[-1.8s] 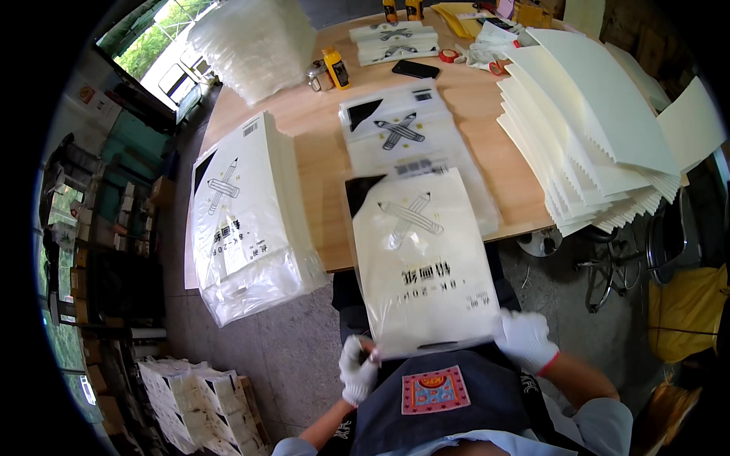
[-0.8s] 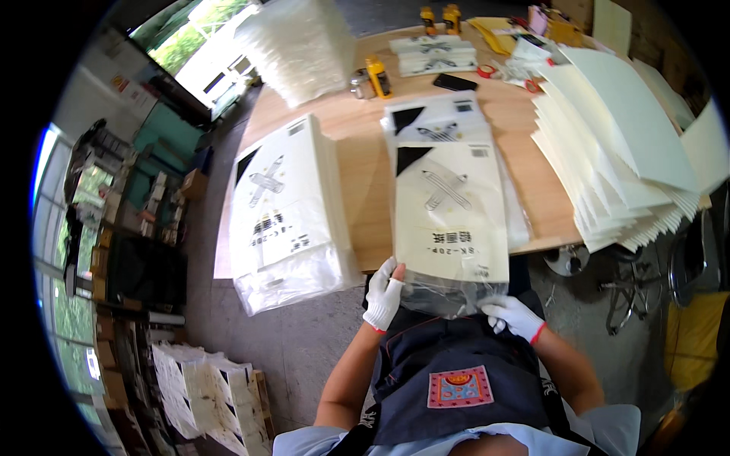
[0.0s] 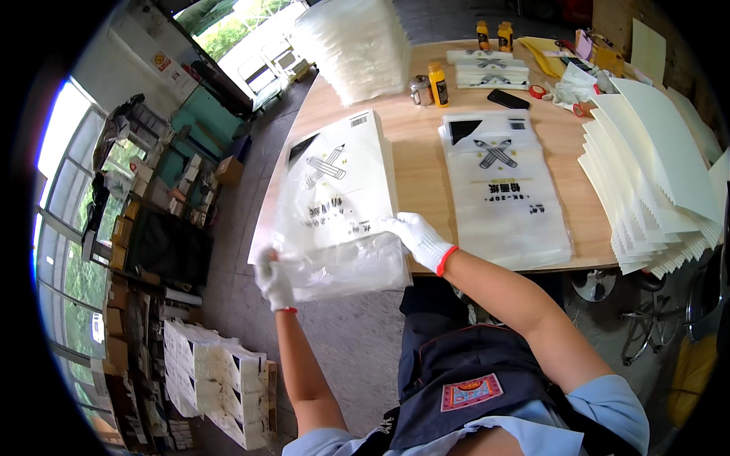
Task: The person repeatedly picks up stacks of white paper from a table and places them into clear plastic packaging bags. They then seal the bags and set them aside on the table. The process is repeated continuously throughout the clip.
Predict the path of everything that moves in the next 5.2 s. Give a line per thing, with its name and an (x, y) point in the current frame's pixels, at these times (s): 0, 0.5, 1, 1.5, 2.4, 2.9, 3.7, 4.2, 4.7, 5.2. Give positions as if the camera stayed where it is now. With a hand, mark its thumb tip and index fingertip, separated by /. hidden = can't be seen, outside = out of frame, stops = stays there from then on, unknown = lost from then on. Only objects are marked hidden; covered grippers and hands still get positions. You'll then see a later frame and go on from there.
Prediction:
clear printed plastic bag: (502, 185) (502, 185) (506, 189) (514, 192) (567, 204) (573, 195) (573, 195) (545, 212) (515, 200) (500, 216)
stack of white paper: (667, 142) (667, 142) (667, 142) (667, 142) (667, 142) (682, 151) (615, 242) (554, 285) (515, 248) (495, 272)
left hand: (267, 256)/(272, 249) (450, 279)/(448, 277) (505, 220)/(502, 219) (487, 156)/(486, 150) (551, 205)/(550, 159) (636, 201)/(636, 205) (564, 313)/(584, 266) (531, 290)/(541, 283) (540, 255)/(546, 246) (441, 277)/(437, 278)
right hand: (380, 223)/(380, 228) (475, 318)/(468, 314) (513, 285)/(504, 284) (539, 246)/(541, 255) (675, 219)/(675, 200) (691, 204)/(694, 194) (601, 293)/(606, 279) (569, 301)/(578, 297) (532, 271)/(540, 255) (547, 276)/(553, 282)

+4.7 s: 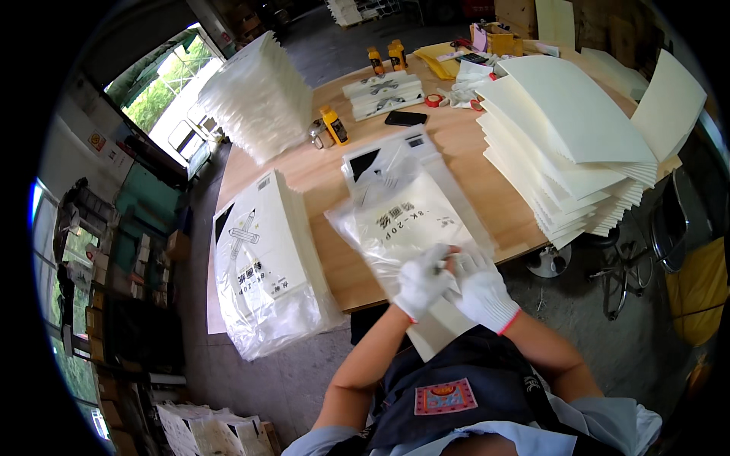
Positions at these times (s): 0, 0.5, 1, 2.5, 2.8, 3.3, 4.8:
clear printed plastic bag: (405, 222) (407, 237) (422, 295) (260, 259) stops
clear printed plastic bag: hidden (408, 203) (408, 203) (408, 203) (412, 202) (416, 202) (433, 197)
stack of white paper: (431, 262) (425, 289) (422, 293) (258, 248) stops
left hand: (452, 264)/(456, 253) (372, 308)/(369, 310) (416, 394)/(410, 391) (324, 339)/(325, 338) (419, 274)/(413, 268) (421, 232)/(419, 233) (476, 226)/(472, 199)
right hand: (450, 281)/(454, 263) (475, 277)/(484, 281) (493, 374)/(502, 371) (364, 348)/(362, 349) (420, 331)/(417, 334) (438, 263)/(433, 267) (585, 163)/(580, 150)

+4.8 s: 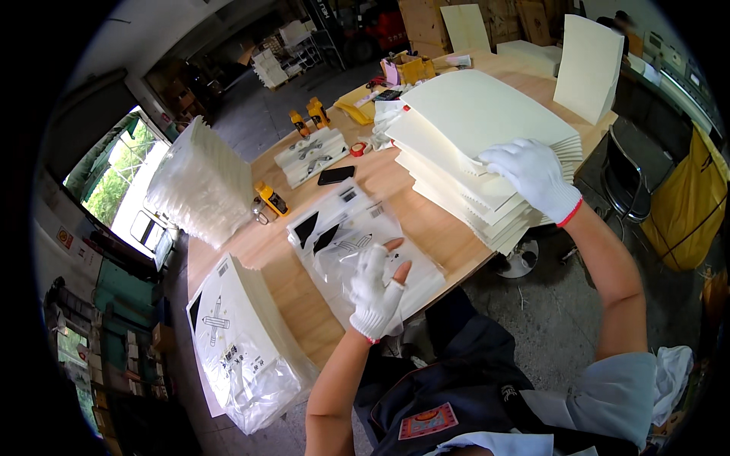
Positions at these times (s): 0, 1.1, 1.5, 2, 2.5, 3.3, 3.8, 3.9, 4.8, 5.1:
clear printed plastic bag: (359, 253) (360, 276) (363, 273) (368, 292) (358, 296) (397, 326) (384, 296) (384, 297) (379, 302) (326, 317)
stack of white paper: (485, 114) (458, 213) (419, 316) (408, 309) (386, 316) (395, 323) (382, 290) (381, 290) (377, 294) (322, 306)
left hand: (407, 266)/(396, 243) (479, 311)/(443, 262) (340, 291)/(327, 266) (432, 351)/(445, 338) (408, 337)/(411, 336) (403, 414)/(398, 415) (382, 381)/(383, 382) (417, 373)/(418, 370) (359, 366)/(360, 367) (306, 371)/(308, 376)
right hand: (498, 169)/(489, 158) (465, 271)/(464, 252) (478, 326)/(479, 317) (436, 305)/(425, 306) (429, 328)/(423, 312) (475, 375)/(487, 369) (466, 306)/(465, 310) (450, 308)/(449, 312) (463, 317)/(461, 319) (394, 338)/(389, 343)

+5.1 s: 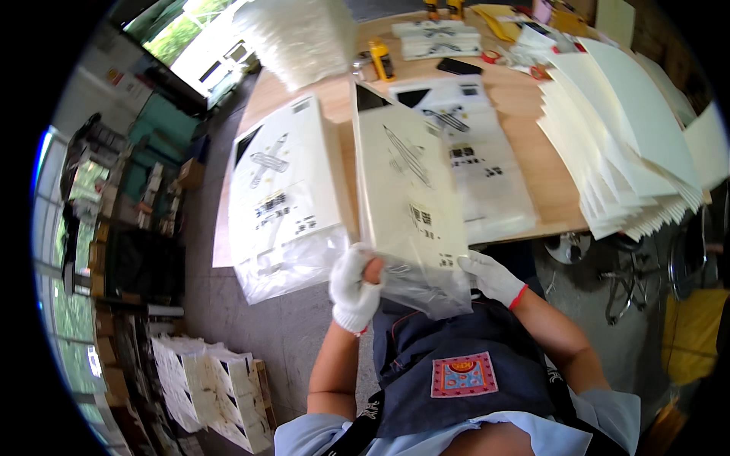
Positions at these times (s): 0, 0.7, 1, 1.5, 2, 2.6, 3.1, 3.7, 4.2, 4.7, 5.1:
clear printed plastic bag: (411, 199) (279, 186) stops
clear printed plastic bag: (470, 154) (470, 154) (469, 154) (480, 153) (482, 170) (503, 168) (559, 171) (535, 158) (535, 158) (497, 179) (496, 190)
stack of white paper: (411, 186) (278, 174) stops
stack of white paper: (639, 108) (639, 108) (639, 108) (639, 108) (639, 108) (639, 108) (649, 117) (632, 162) (597, 195) (518, 253) (497, 230)
left hand: (366, 253)/(365, 260) (333, 282)/(334, 278) (464, 218)/(456, 211) (467, 196)/(461, 195) (446, 152)/(447, 153) (495, 175)/(497, 156) (517, 181)/(520, 146) (595, 173)/(599, 172) (565, 301)/(577, 231) (500, 223)/(511, 195) (514, 278)/(526, 273)
right hand: (463, 256)/(453, 258) (381, 302)/(395, 307) (439, 295)/(443, 302) (457, 284)/(457, 291) (487, 202)/(491, 209) (464, 204)/(466, 187) (650, 166)/(648, 148) (629, 221)/(639, 196) (594, 258)/(603, 229) (562, 306)/(566, 300) (506, 248)/(501, 241)

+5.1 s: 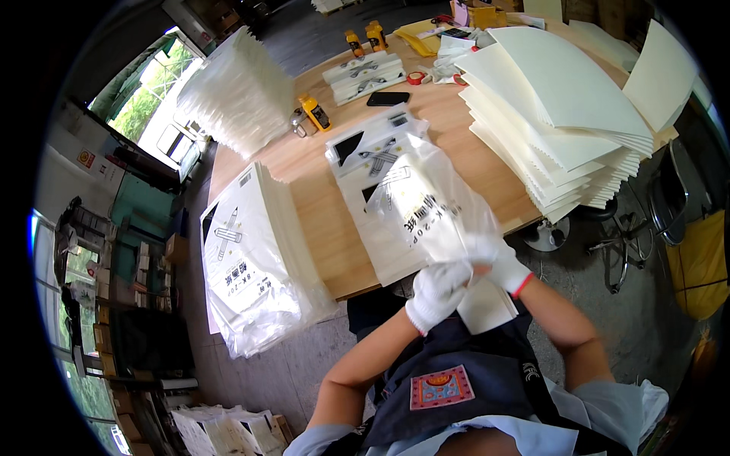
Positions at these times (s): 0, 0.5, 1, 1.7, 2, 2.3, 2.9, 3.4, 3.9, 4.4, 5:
clear printed plastic bag: (428, 211) (402, 221) (412, 255) (410, 231) (410, 233) (283, 241) (243, 254) stops
clear printed plastic bag: hidden hidden (385, 156) (385, 156) (385, 156) (385, 156) (385, 156) (402, 184) (401, 185) (405, 192) (408, 191)
stack of white paper: (451, 245) (420, 256) (419, 273) (408, 226) (406, 226) (279, 228) (240, 244) stops
left hand: (466, 288)/(475, 281) (448, 283)/(449, 273) (377, 337)/(375, 342) (388, 352)/(383, 355) (383, 296)/(384, 295) (251, 321)/(246, 316) (318, 327)/(316, 324) (425, 230)/(416, 220) (419, 228)/(413, 225) (414, 219)/(412, 220) (404, 189)/(404, 179)
right hand: (461, 260)/(456, 255) (459, 264)/(463, 239) (487, 309)/(497, 307) (500, 319)/(502, 319) (480, 266)/(473, 267) (367, 273)/(358, 274) (357, 336)/(352, 332) (429, 325)/(424, 318) (430, 324)/(425, 317) (439, 261)/(430, 265) (450, 229)/(458, 240)

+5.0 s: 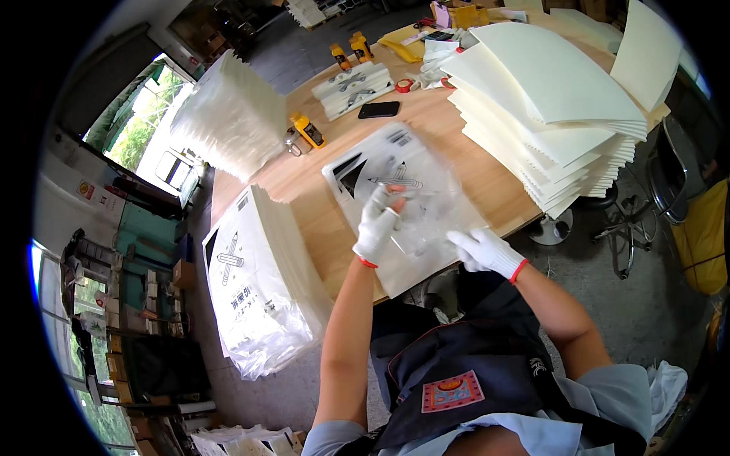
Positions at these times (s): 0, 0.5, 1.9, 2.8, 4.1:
clear printed plastic bag: (408, 199) (411, 191) (420, 210) (414, 206) (424, 283)
stack of white paper: (551, 74) (551, 74) (532, 155) (453, 257) (425, 283)
left hand: (404, 199)/(404, 188) (424, 228)/(410, 191) (521, 262)/(510, 202) (454, 293)/(460, 290) (418, 389)/(409, 391)
right hand: (454, 234)/(463, 244) (457, 234)/(449, 226) (531, 229)/(532, 198) (471, 257)/(467, 258) (518, 345)/(520, 341)

